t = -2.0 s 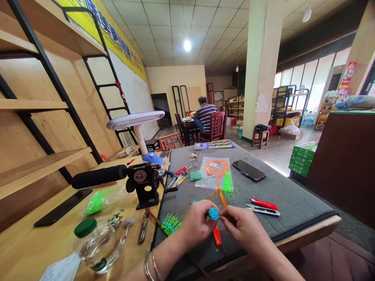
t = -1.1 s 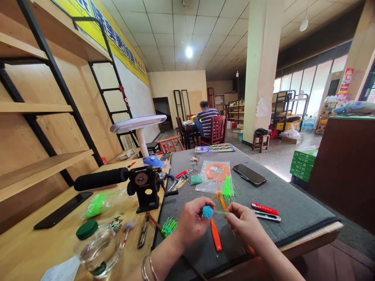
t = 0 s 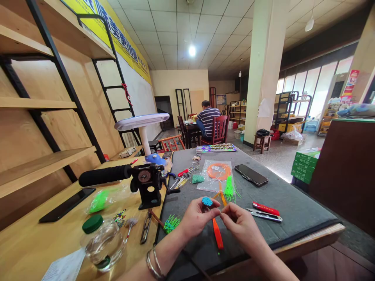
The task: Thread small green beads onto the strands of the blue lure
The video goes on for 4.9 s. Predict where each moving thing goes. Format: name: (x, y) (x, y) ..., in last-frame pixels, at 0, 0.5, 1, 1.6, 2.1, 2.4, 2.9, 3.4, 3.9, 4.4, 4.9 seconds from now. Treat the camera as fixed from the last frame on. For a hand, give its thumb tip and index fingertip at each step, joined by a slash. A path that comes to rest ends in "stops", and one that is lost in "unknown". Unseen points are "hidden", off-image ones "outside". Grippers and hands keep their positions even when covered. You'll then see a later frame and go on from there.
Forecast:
blue beaded lure: (207, 201) (211, 205) (209, 208) (219, 222) (209, 202) (210, 203) (206, 199) (199, 194) (199, 193) (203, 196) (206, 200)
orange-handled needle tool: (217, 233) (217, 233) (217, 233) (217, 233) (217, 233) (217, 233) (217, 233) (213, 225) (218, 213) (219, 206) (224, 210)
left hand: (221, 210)/(220, 206) (222, 210)/(219, 213) (221, 213)/(221, 214) (216, 214)/(222, 215) (223, 208)/(220, 214) (224, 209)/(220, 217) (218, 205)/(214, 211) (212, 196)/(209, 202) (211, 196)/(209, 202) (215, 200)/(213, 208) (218, 202)/(214, 212)
right hand: (220, 212)/(223, 219) (228, 208)/(228, 215) (220, 211)/(219, 221) (224, 214)/(218, 215) (219, 211)/(221, 216) (219, 213)/(221, 219) (230, 212)/(229, 213) (213, 226)/(219, 228) (220, 212)/(219, 216) (220, 208)/(216, 202) (222, 212)/(217, 205)

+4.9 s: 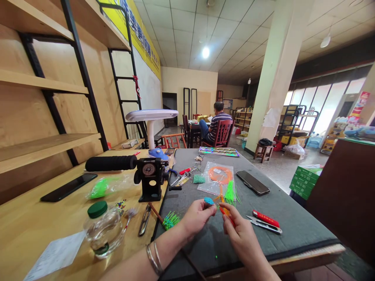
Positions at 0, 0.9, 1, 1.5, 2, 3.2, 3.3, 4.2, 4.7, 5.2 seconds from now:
blue beaded lure: (209, 201) (208, 200) (208, 200) (209, 201) (211, 202) (207, 198) (207, 198) (212, 204) (216, 216) (217, 218)
orange-handled needle tool: (227, 214) (225, 218) (226, 219) (228, 220) (227, 218) (222, 215) (223, 215) (230, 224) (233, 232) (235, 234)
left hand: (221, 206)/(215, 215) (222, 207)/(213, 214) (221, 208)/(213, 214) (220, 213)/(214, 216) (215, 210)/(213, 214) (219, 202)/(213, 207) (220, 202)/(213, 208) (227, 220)/(221, 217) (226, 230)/(230, 230) (226, 230)/(226, 230)
right hand: (223, 216)/(217, 208) (224, 220)/(216, 211) (225, 222)/(216, 214) (227, 222)/(216, 217) (225, 219)/(216, 215) (219, 214)/(217, 216) (220, 214)/(217, 217) (228, 225)/(226, 231) (232, 232)/(232, 241) (235, 235)/(235, 244)

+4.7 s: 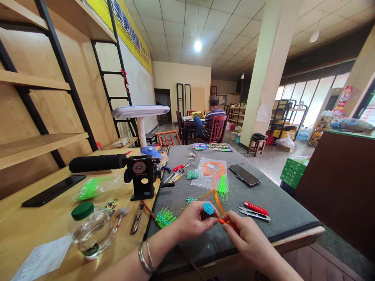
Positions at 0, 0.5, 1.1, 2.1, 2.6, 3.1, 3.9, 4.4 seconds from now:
blue beaded lure: (208, 208) (209, 211) (205, 200) (199, 198) (199, 195) (199, 194) (204, 198) (207, 202)
orange-handled needle tool: (223, 222) (226, 224) (227, 220) (218, 231) stops
dark blue-handled pliers: hidden hidden hidden outside (243, 233) (228, 229) (231, 226) (231, 222)
left hand: (217, 221)/(221, 221) (217, 221)/(218, 222) (219, 212)/(215, 216) (217, 212)/(213, 213) (217, 206)/(212, 209) (215, 205)/(211, 207) (212, 215)/(214, 212) (214, 219)/(216, 218)
right hand: (223, 223)/(223, 231) (226, 225)/(226, 234) (222, 218)/(218, 218) outside (241, 243)/(240, 225) (226, 238)/(222, 223) (228, 237)/(225, 232) (228, 231)/(225, 227)

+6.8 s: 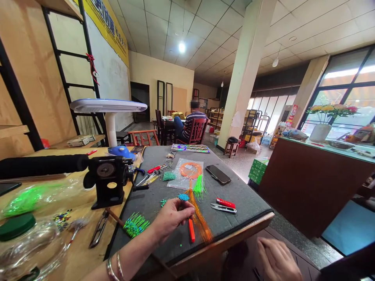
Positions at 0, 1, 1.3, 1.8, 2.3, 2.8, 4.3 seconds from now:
silver thread snips: (224, 208) (201, 214) (196, 212) (195, 209) (198, 212) (198, 210) (219, 218)

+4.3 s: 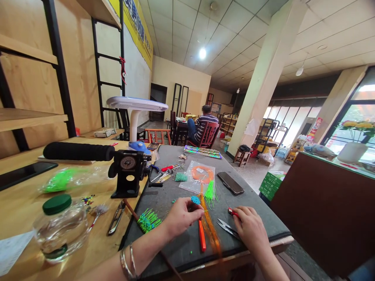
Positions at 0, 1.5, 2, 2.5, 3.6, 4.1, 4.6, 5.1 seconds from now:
red lighter: (234, 213) (211, 217) (210, 218) (210, 218) (234, 212) (236, 215) stops
left hand: (207, 212)/(204, 215) (203, 210)/(202, 216) (202, 210)/(201, 216) (202, 210)/(201, 216) (206, 207)/(202, 207) (205, 210)/(199, 205) (205, 216)/(200, 208) (205, 221)/(202, 215)
right hand: (233, 215)/(229, 213) (204, 211)/(204, 218) (203, 215)/(202, 216) (203, 214)/(203, 218) (230, 212)/(232, 217) (213, 216)/(210, 203) (205, 215)/(198, 212) (207, 215)/(204, 217)

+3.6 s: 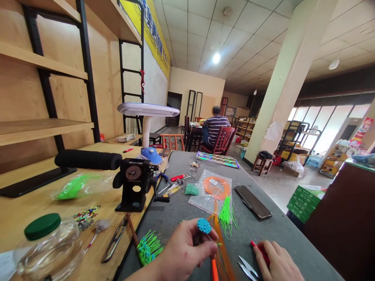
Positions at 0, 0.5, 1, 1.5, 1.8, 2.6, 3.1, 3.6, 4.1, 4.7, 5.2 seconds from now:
blue beaded lure: (204, 226) (206, 227) (210, 235) (211, 240) (211, 238) (209, 235) (209, 236) (209, 236) (210, 239) outside (174, 257)
red lighter: (261, 251) (271, 276) stops
long brown stick: (135, 236) (135, 236) (135, 236) (135, 236) (135, 236) (135, 236) (135, 236) (135, 236) (135, 236) (135, 236) (179, 267)
left hand: (222, 246)/(216, 240) (220, 248)/(213, 238) (220, 257)/(213, 242) (220, 266)/(216, 254) (219, 255)/(217, 256) (222, 254)/(220, 254) (222, 254)/(218, 255) (225, 257)/(216, 255) (220, 260)/(215, 259) outside (175, 262)/(174, 271)
right hand: (254, 247)/(258, 253) (231, 256)/(227, 237) (220, 253)/(211, 247) (223, 252)/(219, 254) (223, 254)/(220, 254) (222, 253)/(221, 257) (221, 252)/(221, 258) (220, 252)/(216, 253) (223, 259)/(219, 261) (223, 263)/(218, 266) (217, 276)/(211, 280)

